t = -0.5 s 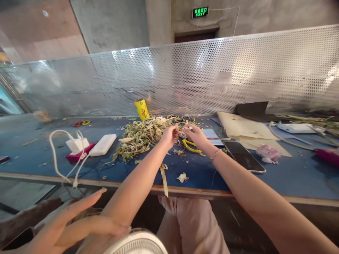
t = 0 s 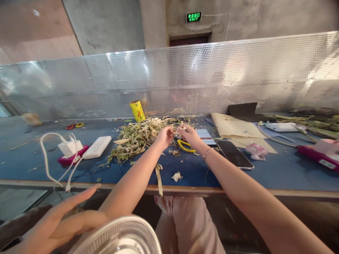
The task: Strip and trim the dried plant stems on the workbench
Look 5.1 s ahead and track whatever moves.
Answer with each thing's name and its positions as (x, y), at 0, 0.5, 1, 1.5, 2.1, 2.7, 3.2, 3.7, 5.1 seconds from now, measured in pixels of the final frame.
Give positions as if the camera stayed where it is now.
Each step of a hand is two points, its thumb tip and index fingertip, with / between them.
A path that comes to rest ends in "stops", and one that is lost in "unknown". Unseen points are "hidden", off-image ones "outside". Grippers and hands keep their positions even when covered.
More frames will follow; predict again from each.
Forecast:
left hand: (171, 127)/(172, 129) (173, 127)/(173, 128) (173, 127)/(171, 129) (174, 127)/(173, 129) (173, 128)/(172, 129) (171, 123)/(171, 127) (167, 121)/(168, 125) (170, 121)/(169, 126) (167, 121)/(167, 126)

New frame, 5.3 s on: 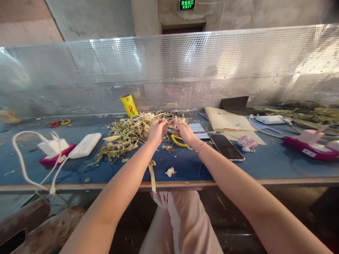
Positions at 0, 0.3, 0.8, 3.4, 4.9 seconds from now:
left hand: (167, 117)/(165, 123) (168, 118)/(166, 121) (157, 118)/(156, 121) (168, 120)/(165, 125) (166, 119)/(165, 126)

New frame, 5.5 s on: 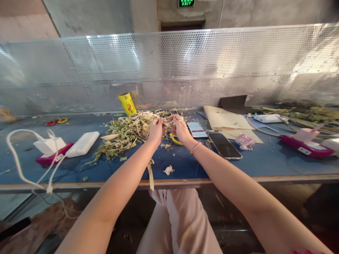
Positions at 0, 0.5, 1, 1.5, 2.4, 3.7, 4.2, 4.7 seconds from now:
left hand: (163, 116)/(164, 123) (164, 116)/(164, 122) (166, 117)/(164, 124) (168, 118)/(164, 124) (170, 120)/(168, 124) unknown
right hand: (171, 117)/(171, 121) (172, 124)/(169, 124) (173, 123)/(172, 123) (170, 121)/(174, 122) (176, 117)/(175, 120) stops

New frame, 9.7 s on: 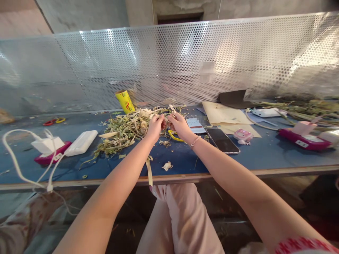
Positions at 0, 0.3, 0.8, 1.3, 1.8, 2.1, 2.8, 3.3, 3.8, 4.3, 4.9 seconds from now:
pale dried plant stem: (169, 115) (169, 116) (169, 118) (171, 116) (170, 116) (172, 118) (171, 119) (167, 118) (166, 119) (168, 119) (162, 112)
left hand: (165, 113)/(163, 120) (165, 112)/(164, 121) (166, 114)/(164, 121) (169, 117)/(168, 114) (168, 115)/(167, 118) (171, 120)/(169, 122) (170, 120)/(169, 124) (163, 116)/(162, 119) (165, 115)/(164, 118) (168, 119)/(168, 120) (159, 111)/(160, 116)
right hand: (168, 116)/(170, 118) (167, 117)/(170, 120) (165, 117)/(170, 120) (172, 112)/(175, 116) (168, 113)/(174, 119) (170, 114)/(174, 118) (168, 118)/(171, 116) (173, 121)/(172, 119) (171, 120)/(166, 122) (172, 117)/(166, 118) (175, 118)/(173, 115)

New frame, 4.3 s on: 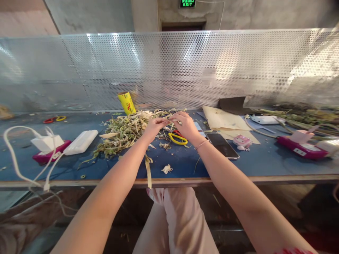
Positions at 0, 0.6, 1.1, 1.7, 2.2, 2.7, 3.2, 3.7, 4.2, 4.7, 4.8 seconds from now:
pale dried plant stem: (169, 121) (164, 115) (163, 117) (169, 120) (171, 119) (168, 119) (172, 118) (169, 123) stops
left hand: (170, 122)/(170, 123) (161, 114)/(161, 118) (161, 116)/(160, 118) (168, 121)/(168, 120) (171, 124)/(170, 124) (167, 120)/(167, 122) (168, 121)/(166, 121) (171, 127)/(170, 126) (170, 125)/(169, 126) (171, 125)/(171, 124) (171, 124)/(171, 123)
right hand: (173, 120)/(168, 121) (176, 121)/(174, 119) (168, 126)/(167, 130) (170, 121)/(168, 123) (170, 120)/(171, 122) (175, 114)/(172, 123) (173, 116)/(175, 117) (175, 121)/(168, 122) (170, 121)/(167, 121) stops

